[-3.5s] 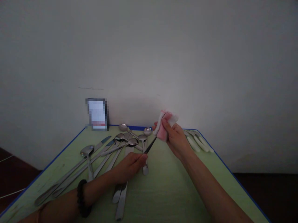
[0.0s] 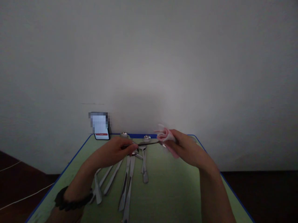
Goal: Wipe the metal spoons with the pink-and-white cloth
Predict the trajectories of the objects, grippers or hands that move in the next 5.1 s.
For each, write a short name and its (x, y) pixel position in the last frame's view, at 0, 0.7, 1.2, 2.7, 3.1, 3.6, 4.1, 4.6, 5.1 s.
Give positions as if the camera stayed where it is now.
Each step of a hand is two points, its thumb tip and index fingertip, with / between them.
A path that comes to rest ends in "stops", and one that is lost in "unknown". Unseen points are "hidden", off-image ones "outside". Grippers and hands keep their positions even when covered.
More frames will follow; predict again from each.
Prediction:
long metal spoon: (147, 143) (148, 134) (141, 139) (150, 143) stops
pink-and-white cloth: (167, 138) (170, 122) (169, 124) (166, 125) (159, 129) (167, 125) (164, 126) (163, 126) (161, 127)
left hand: (137, 146)/(128, 157) (143, 137)/(138, 149) (136, 144)/(126, 158) (149, 149)/(144, 161) (149, 146)/(145, 157) (145, 148)/(140, 160) (148, 148)/(142, 160) (148, 148)/(142, 159) (149, 147)/(143, 158)
right hand: (165, 140)/(159, 136) (174, 118)/(169, 109) (169, 122)/(161, 122) (166, 122)/(162, 132) (162, 124)/(157, 133) (166, 123)/(163, 132) (165, 122)/(160, 130) (165, 122)/(160, 132) (163, 123)/(159, 133)

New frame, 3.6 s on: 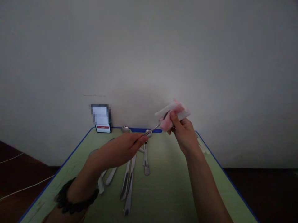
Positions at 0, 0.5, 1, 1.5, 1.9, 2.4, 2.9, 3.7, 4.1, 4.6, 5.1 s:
pink-and-white cloth: (172, 115) (169, 115) (168, 115) (166, 116) (166, 116) (166, 117) (178, 112) (169, 117) (173, 115) stops
left hand: (149, 137)/(143, 149) (152, 136)/(145, 149) (152, 137)/(146, 149) (153, 136)/(147, 148) (153, 136)/(147, 148) (152, 137)/(146, 149) (154, 139)/(145, 151) (151, 142)/(146, 150) (147, 146)/(139, 156) (147, 148)/(138, 158) (147, 149)/(138, 159)
right hand: (171, 112)/(167, 122) (170, 111)/(165, 120) (170, 111)/(165, 121) (168, 112)/(163, 123) (168, 111)/(163, 123) (169, 111)/(164, 123) (179, 110)/(172, 120) (171, 111)/(166, 116) (175, 109)/(170, 113) (173, 110)/(167, 113) (172, 110)/(167, 114)

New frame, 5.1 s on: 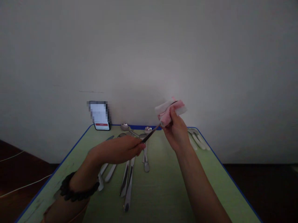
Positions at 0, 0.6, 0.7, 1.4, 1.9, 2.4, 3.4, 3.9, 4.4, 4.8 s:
pink-and-white cloth: (170, 111) (170, 111) (170, 111) (168, 111) (168, 110) (167, 112) (162, 114) (170, 112) (169, 112) (163, 114)
left hand: (145, 147)/(136, 156) (145, 146)/(136, 156) (145, 146)/(136, 156) (145, 146)/(137, 156) (144, 146)/(137, 155) (144, 146)/(139, 153) (147, 145)/(140, 152) (147, 140)/(139, 149) (146, 141)/(135, 150) (150, 143)/(139, 152)
right hand: (172, 106)/(166, 110) (171, 106)/(166, 111) (171, 106)/(166, 110) (170, 106)/(165, 111) (169, 106)/(165, 112) (168, 106)/(164, 112) (164, 108)/(160, 115) (174, 105)/(168, 112) (171, 106)/(167, 112) (167, 109)/(161, 115)

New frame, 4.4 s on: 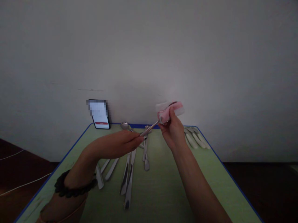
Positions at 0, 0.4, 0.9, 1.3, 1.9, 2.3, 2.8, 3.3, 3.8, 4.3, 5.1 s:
pink-and-white cloth: (169, 111) (163, 112) (169, 110) (168, 111) (167, 111) (167, 111) (166, 110) (164, 111) stops
right hand: (171, 105)/(167, 111) (166, 107)/(161, 113) (171, 104)/(167, 110) (169, 105)/(165, 110) (169, 105)/(164, 109) (168, 105)/(164, 110) (169, 104)/(163, 111) (165, 106)/(162, 111) stops

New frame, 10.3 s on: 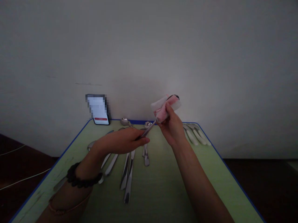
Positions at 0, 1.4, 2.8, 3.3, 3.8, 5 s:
long metal spoon: (151, 126) (150, 125) (152, 123) (152, 123) (151, 124) (147, 116)
pink-and-white cloth: (165, 107) (161, 109) (170, 108) (167, 107) (166, 107) (173, 104)
left hand: (150, 140)/(139, 144) (150, 135)/(143, 143) (148, 133)/(142, 142) (150, 133)/(144, 141) (149, 134)/(143, 142) (139, 122)/(128, 133)
right hand: (166, 102)/(162, 106) (162, 104)/(158, 110) (173, 101)/(168, 107) (169, 102)/(165, 108) (168, 101)/(164, 107) (173, 100)/(169, 109)

